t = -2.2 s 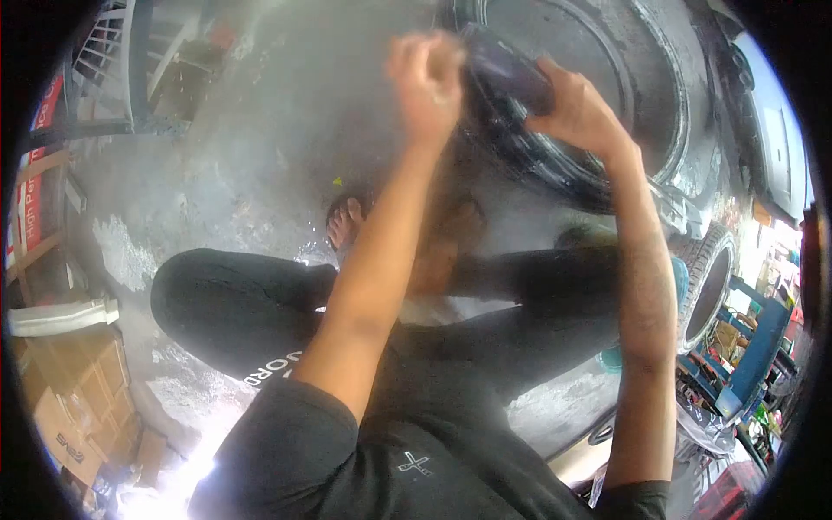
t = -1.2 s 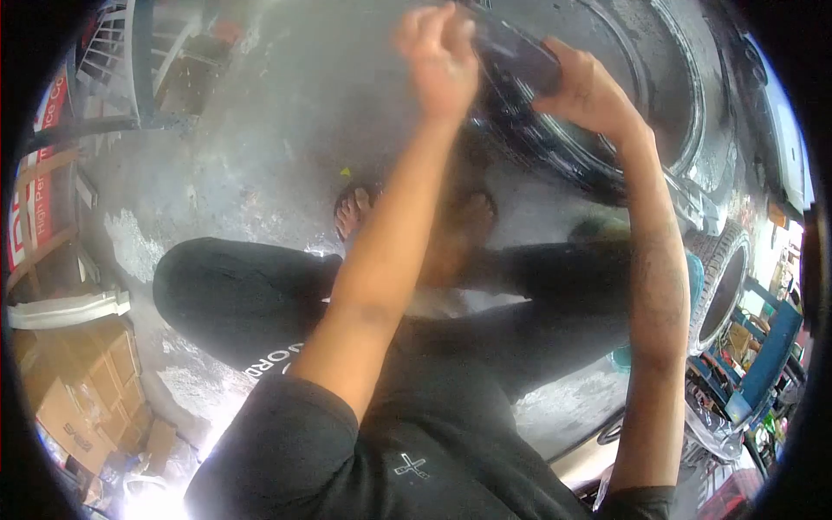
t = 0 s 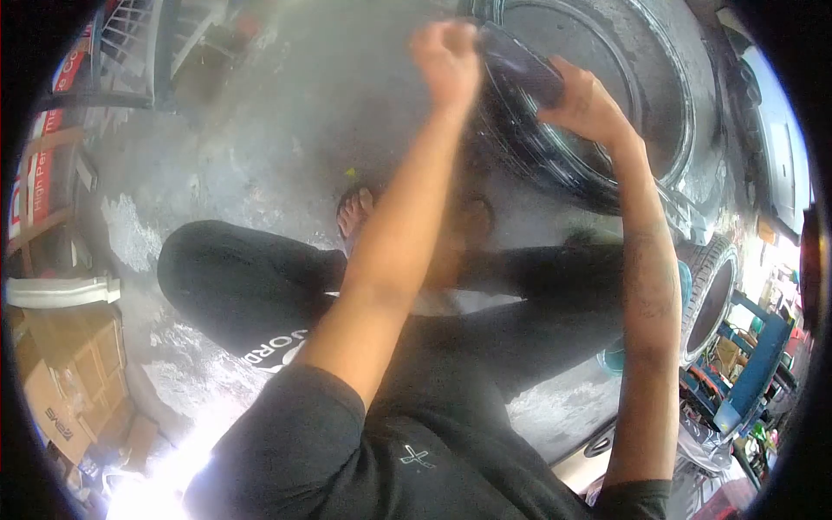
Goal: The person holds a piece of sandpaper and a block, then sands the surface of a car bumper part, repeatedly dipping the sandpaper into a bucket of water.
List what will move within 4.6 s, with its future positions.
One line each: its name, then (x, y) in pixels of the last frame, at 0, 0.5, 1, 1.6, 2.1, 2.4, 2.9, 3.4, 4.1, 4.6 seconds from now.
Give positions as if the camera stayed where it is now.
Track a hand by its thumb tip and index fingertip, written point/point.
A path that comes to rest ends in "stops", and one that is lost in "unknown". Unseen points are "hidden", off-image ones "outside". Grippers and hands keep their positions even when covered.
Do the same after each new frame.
long dark carbon-fibre bumper part: (541, 83) (541, 84) (546, 85) (545, 84) (542, 80) (545, 81) (541, 87) (540, 86) (539, 83) (620, 171)
brown sanding block wrapped in sandpaper: (458, 36) (479, 61) (499, 70) (459, 51) (462, 50) (463, 50) (465, 49) (467, 45) hidden hidden
left hand: (476, 39)/(457, 30) (502, 59)/(485, 43) (514, 66)/(495, 51) (501, 56)/(477, 45) (462, 87)/(439, 38) (469, 112)/(458, 67) (485, 48)/(468, 31) (487, 35)/(467, 18) (473, 94)/(485, 37) (427, 179)/(419, 137)

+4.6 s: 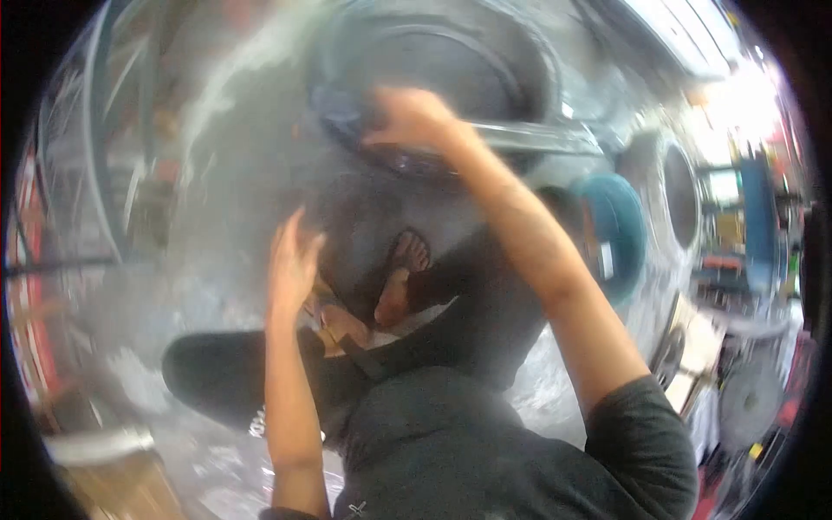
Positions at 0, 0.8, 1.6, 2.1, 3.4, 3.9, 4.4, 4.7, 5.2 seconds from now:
long dark carbon-fibre bumper part: (491, 136) (466, 116) stops
brown sanding block wrapped in sandpaper: hidden hidden (382, 206) (324, 225) stops
left hand: (321, 235)/(303, 207) (326, 242)/(315, 228) (361, 166)/(376, 170) (308, 201)/(312, 190) (295, 190)/(321, 188) (301, 191)/(318, 188) (299, 193)/(323, 188) stops
right hand: (372, 139)/(382, 101) (595, 157)/(590, 158) (537, 130)/(514, 143) (336, 202)/(339, 199) (335, 192)/(336, 184) (337, 196)/(333, 181) (339, 191)/(327, 170) (339, 191)/(323, 174) (337, 185)/(332, 163)

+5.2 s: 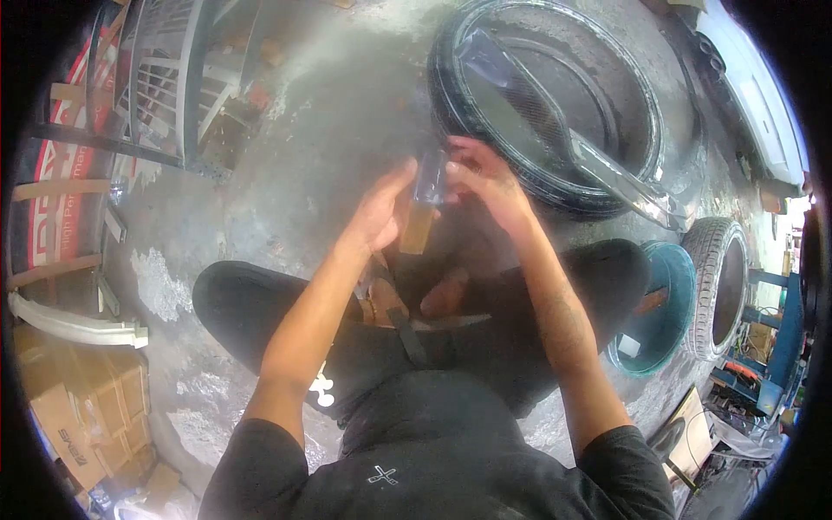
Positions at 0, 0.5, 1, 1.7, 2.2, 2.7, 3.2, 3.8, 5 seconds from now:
long dark carbon-fibre bumper part: (575, 148) (520, 97) (493, 115) stops
brown sanding block wrapped in sandpaper: (424, 201) (402, 111) (423, 108) (425, 100) (417, 79) (426, 95) stops
left hand: (413, 161)/(439, 163) (402, 118)/(405, 120) (438, 103)/(419, 95) (439, 94)/(425, 83) (435, 78)/(416, 66) (438, 94)/(429, 77) (439, 93)/(432, 75) (441, 90)/(433, 75) (441, 94)/(428, 81)
right hand: (449, 166)/(447, 144) (505, 113)/(524, 64) (494, 134)/(491, 97) (492, 131)/(495, 101) (494, 131)/(494, 95) (495, 126)/(494, 91) (494, 125)/(492, 88) (495, 124)/(492, 85) (494, 124)/(493, 94)

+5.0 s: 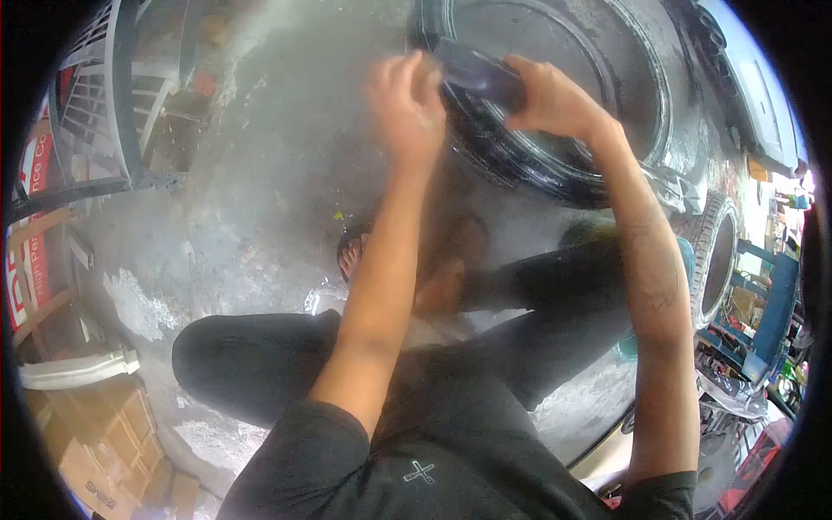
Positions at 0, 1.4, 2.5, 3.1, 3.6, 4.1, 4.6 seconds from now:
brown sanding block wrapped in sandpaper: (424, 78) (423, 69) (412, 57) (424, 79) (426, 81) (436, 78) (430, 75)
left hand: (439, 73)/(421, 55) (441, 66)/(427, 50) (435, 51)/(411, 37) (446, 66)/(429, 51) (444, 67)/(425, 53) (454, 66)/(437, 52) (447, 69)/(431, 58)

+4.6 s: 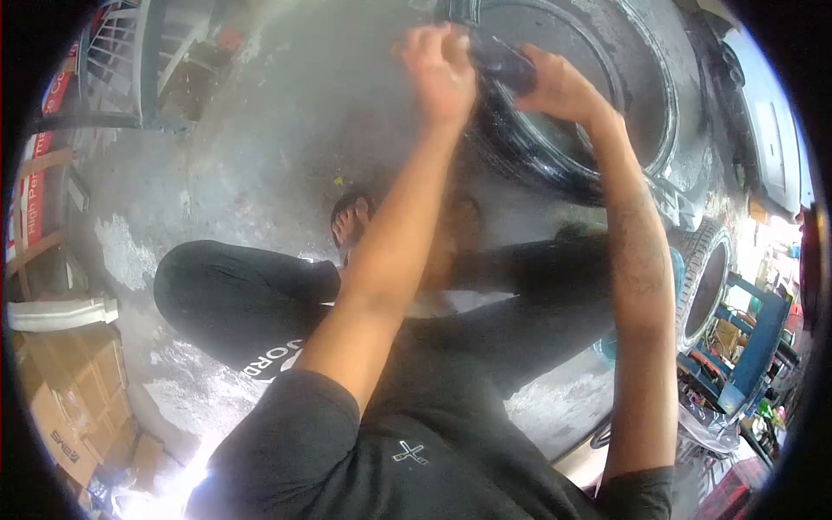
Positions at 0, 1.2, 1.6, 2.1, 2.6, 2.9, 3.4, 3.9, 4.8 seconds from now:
long dark carbon-fibre bumper part: (517, 75) (518, 74) (524, 75) (526, 75) (518, 74) (518, 74) (514, 73) (542, 133) (610, 157)
brown sanding block wrapped in sandpaper: (451, 49) (464, 45) (475, 46) (479, 55) (470, 44) (471, 46) (473, 50) (475, 53) (467, 51)
left hand: (468, 46)/(455, 34) (478, 36)/(463, 27) (487, 41)/(471, 32) (481, 40)/(470, 34) (484, 31)/(465, 25) (477, 16)/(451, 7) (471, 18)/(445, 8) (482, 50)/(465, 36) (492, 53)/(475, 42)
right hand: (515, 101)/(518, 60) (517, 101)/(520, 59) (520, 99)/(523, 43) (526, 98)/(522, 46) (515, 101)/(520, 60) (519, 91)/(527, 42) (517, 88)/(521, 39) (517, 99)/(513, 46) (521, 104)/(529, 68)

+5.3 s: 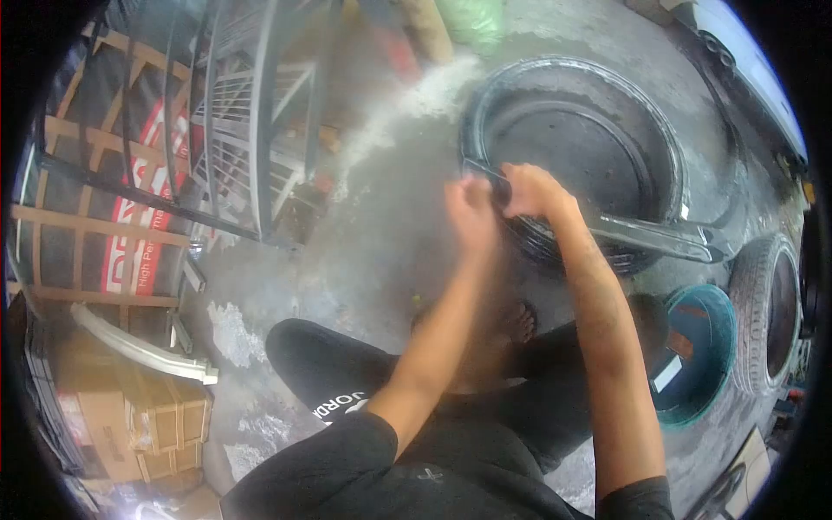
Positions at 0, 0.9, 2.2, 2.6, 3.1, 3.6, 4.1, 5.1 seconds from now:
long dark carbon-fibre bumper part: (601, 226) (605, 228) (613, 229) (615, 230) (617, 228) (604, 231) (638, 227) (604, 222)
brown sanding block wrapped in sandpaper: (478, 192) (473, 194) (458, 191) (441, 192) (457, 183) (429, 244) (431, 256) (435, 278)
left hand: (486, 183)/(472, 177) (479, 187)/(468, 182) (476, 191)/(463, 184) (454, 186)/(441, 182) (464, 175)/(453, 173) (441, 241)/(437, 234) (422, 274)/(420, 267) (447, 279)/(439, 269)
right hand: (508, 211)/(510, 182) (508, 208)/(509, 177) (507, 211)/(506, 180) (508, 212)/(506, 179) (507, 208)/(506, 177) (496, 219)/(507, 185) (540, 242)/(556, 199) (660, 336)/(657, 347)

